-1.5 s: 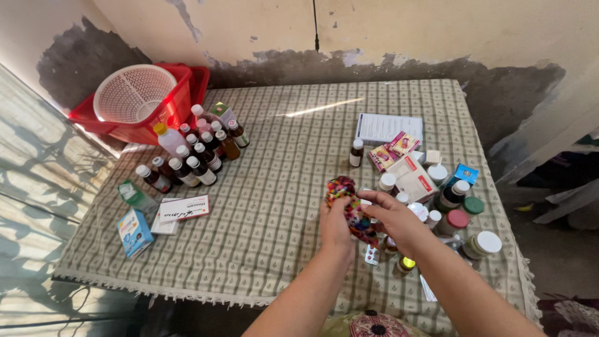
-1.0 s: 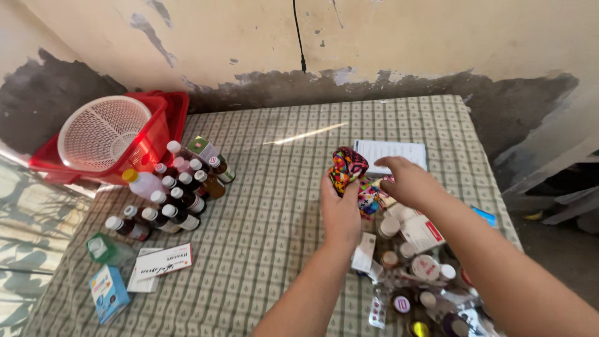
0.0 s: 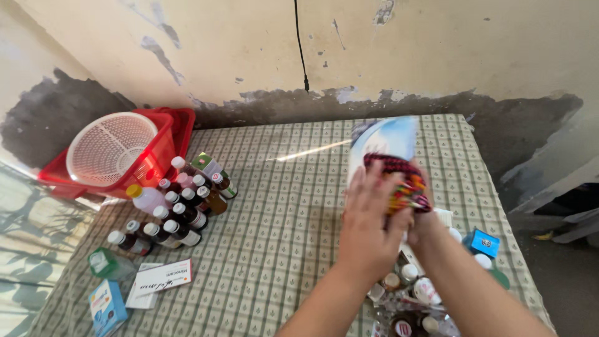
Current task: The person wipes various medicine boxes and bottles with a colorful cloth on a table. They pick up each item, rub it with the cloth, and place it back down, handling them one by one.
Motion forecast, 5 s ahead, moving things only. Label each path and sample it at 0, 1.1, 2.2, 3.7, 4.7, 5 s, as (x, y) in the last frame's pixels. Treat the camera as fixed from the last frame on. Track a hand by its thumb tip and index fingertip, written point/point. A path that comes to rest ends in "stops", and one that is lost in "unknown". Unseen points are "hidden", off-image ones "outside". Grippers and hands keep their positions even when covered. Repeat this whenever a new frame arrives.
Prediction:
colorful patterned cloth: (401, 185) (425, 247) (393, 252) (95, 272) (35, 317) (61, 316)
large blue and white EU box: (384, 154) (407, 187) (396, 316) (213, 258) (100, 240) (63, 263)
left hand: (405, 211)/(395, 178) (432, 271)/(413, 230) (410, 276)/(394, 233) (90, 273)/(95, 253) (46, 304)/(39, 295) (44, 297)/(37, 309)
right hand: (410, 164)/(374, 161) (439, 216)/(417, 190) (411, 282)/(375, 269) (180, 284)/(201, 231) (87, 248)/(108, 243) (61, 271)/(100, 251)

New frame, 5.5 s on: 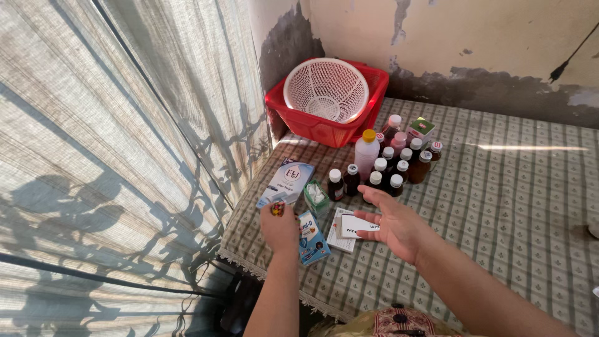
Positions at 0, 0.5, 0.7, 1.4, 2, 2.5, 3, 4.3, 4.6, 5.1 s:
colorful patterned cloth: (277, 209) (360, 221) (411, 232) outside outside outside outside outside outside outside
left hand: (287, 206)/(276, 207) (366, 210)/(355, 207) (422, 223)/(408, 216) outside/(589, 299) outside outside outside outside outside outside
right hand: (370, 193)/(359, 189) (422, 227)/(409, 220) (463, 238)/(447, 228) outside outside outside outside outside outside outside

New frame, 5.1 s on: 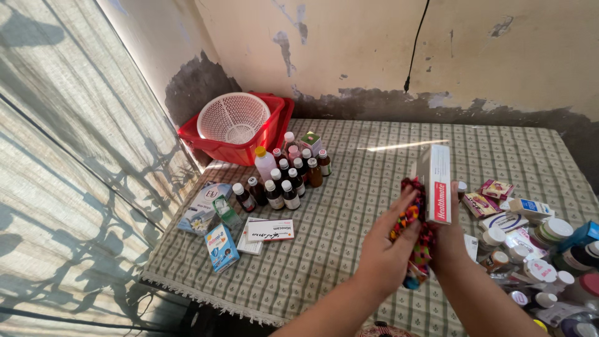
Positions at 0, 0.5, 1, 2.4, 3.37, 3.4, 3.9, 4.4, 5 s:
colorful patterned cloth: (412, 229) (361, 227) (317, 219) (271, 266) (416, 286) (418, 286) (432, 276) (466, 241) (410, 225)
white and red Healthmate box: (436, 184) (381, 215) (347, 195) (299, 237) (282, 234) stops
small white and blue medicine box: (470, 247) (470, 247) (470, 247) (470, 247) (469, 247) (468, 247) (448, 246) (440, 239) (427, 228)
white Hinocam box with handwriting: (271, 230) (271, 230) (271, 230) (262, 230) (255, 229) stops
left hand: (417, 224)/(416, 194) (360, 215)/(363, 207) (324, 242)/(319, 217) (279, 255)/(277, 256) (422, 284)/(407, 262) (425, 284)/(411, 263) (437, 267)/(421, 257) (476, 268)/(467, 233) (417, 248)/(407, 213)
right hand: (457, 186)/(413, 182) (383, 221)/(382, 177) (353, 203)/(343, 197) (298, 248)/(324, 218) (450, 271)/(461, 246) (452, 271)/(464, 245) (457, 258)/(449, 238) (483, 232)/(443, 228) (429, 226)/(412, 209)

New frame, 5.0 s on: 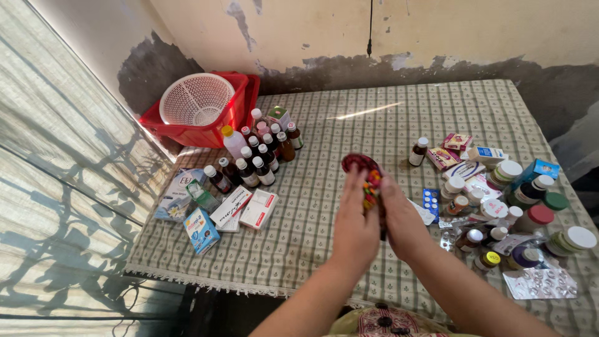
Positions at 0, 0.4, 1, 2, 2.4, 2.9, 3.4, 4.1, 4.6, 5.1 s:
colorful patterned cloth: (367, 183) (350, 170) (387, 187) (349, 174) (334, 206) (247, 199) (249, 220) (222, 223) (262, 241) (302, 234)
small white and blue medicine box: (387, 185) (374, 178) (395, 156) (384, 171) (362, 168) (291, 199) hidden hidden (248, 210) (248, 210)
left hand: (375, 203)/(363, 172) (360, 185)/(344, 156) (383, 216)/(388, 182) (342, 183)/(339, 156) (321, 212)/(333, 194) (243, 222)/(248, 197) (252, 254)/(254, 235) (218, 229)/(219, 221) (243, 220)/(235, 219) (290, 220)/(281, 212)
right hand: (386, 182)/(372, 169) (387, 172)/(372, 164) (404, 163)/(392, 153) (401, 156)/(377, 154) (365, 160)/(360, 145) (284, 206)/(282, 187) (291, 195)/(288, 188) (269, 212)/(283, 193) (271, 204)/(268, 203) (320, 224)/(322, 218)

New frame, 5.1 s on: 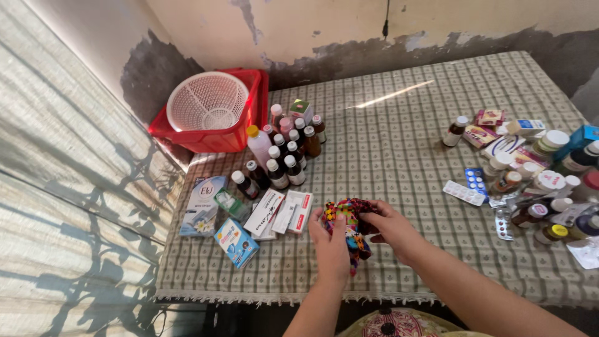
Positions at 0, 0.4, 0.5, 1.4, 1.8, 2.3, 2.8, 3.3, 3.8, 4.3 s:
colorful patterned cloth: (348, 227) (428, 193) (443, 189) (450, 198) (426, 159) (509, 142) (530, 143) (521, 127) (504, 176) (477, 146)
small brown bottle with white cap: (455, 132) (455, 132) (455, 132) (432, 135) (448, 136) (477, 120) (488, 116) (493, 121) (526, 110) (473, 159)
left hand: (339, 214)/(323, 208) (441, 203)/(414, 177) (461, 201)/(434, 173) (440, 206)/(444, 181) (431, 158)/(409, 144) (503, 165)/(510, 133) (524, 170)/(528, 133) (520, 145)/(513, 116) (499, 159)/(482, 150) (484, 148)/(467, 137)
right hand: (364, 214)/(361, 208) (440, 187)/(427, 190) (454, 183)/(436, 189) (426, 141)/(430, 124) (453, 123)/(439, 132) (488, 112)/(469, 119) (497, 108)/(482, 116) (502, 110)/(481, 117) (519, 109)/(511, 102) (463, 174)/(460, 154)

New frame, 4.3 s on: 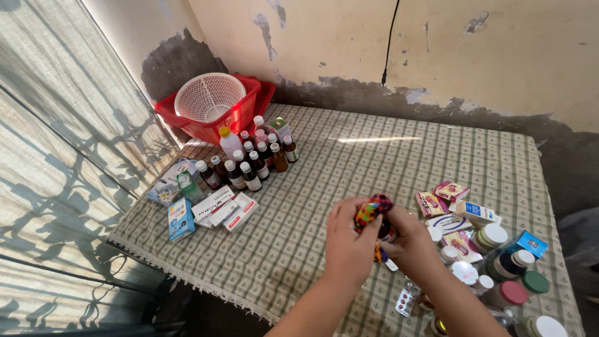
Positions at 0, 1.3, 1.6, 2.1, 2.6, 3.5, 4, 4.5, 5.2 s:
colorful patterned cloth: (373, 215) (244, 221) (249, 201) (258, 199) (360, 242) (405, 245) (448, 259) (377, 232) (348, 237)
small brown bottle with white cap: (385, 227) (242, 209) (250, 196) (252, 192) stops
large dark bottle with green and white label: (508, 265) (508, 265) (508, 265) (508, 265) (508, 265) (500, 236) (455, 221) (405, 198) (378, 193)
left hand: (377, 220)/(367, 204) (250, 210)/(247, 200) (255, 197)/(251, 187) (265, 186)/(256, 183) (369, 233)/(357, 224) (412, 241)/(398, 220) (429, 281)/(450, 253) (366, 256)/(380, 228) (347, 237)/(349, 215)
right hand: (370, 238)/(377, 219) (256, 230)/(268, 195) (267, 249)/(279, 224) (297, 267)/(306, 238) (445, 266)/(458, 245) (535, 228)/(510, 218) (482, 213)/(462, 207) (417, 193)/(420, 190) (388, 184)/(384, 188)

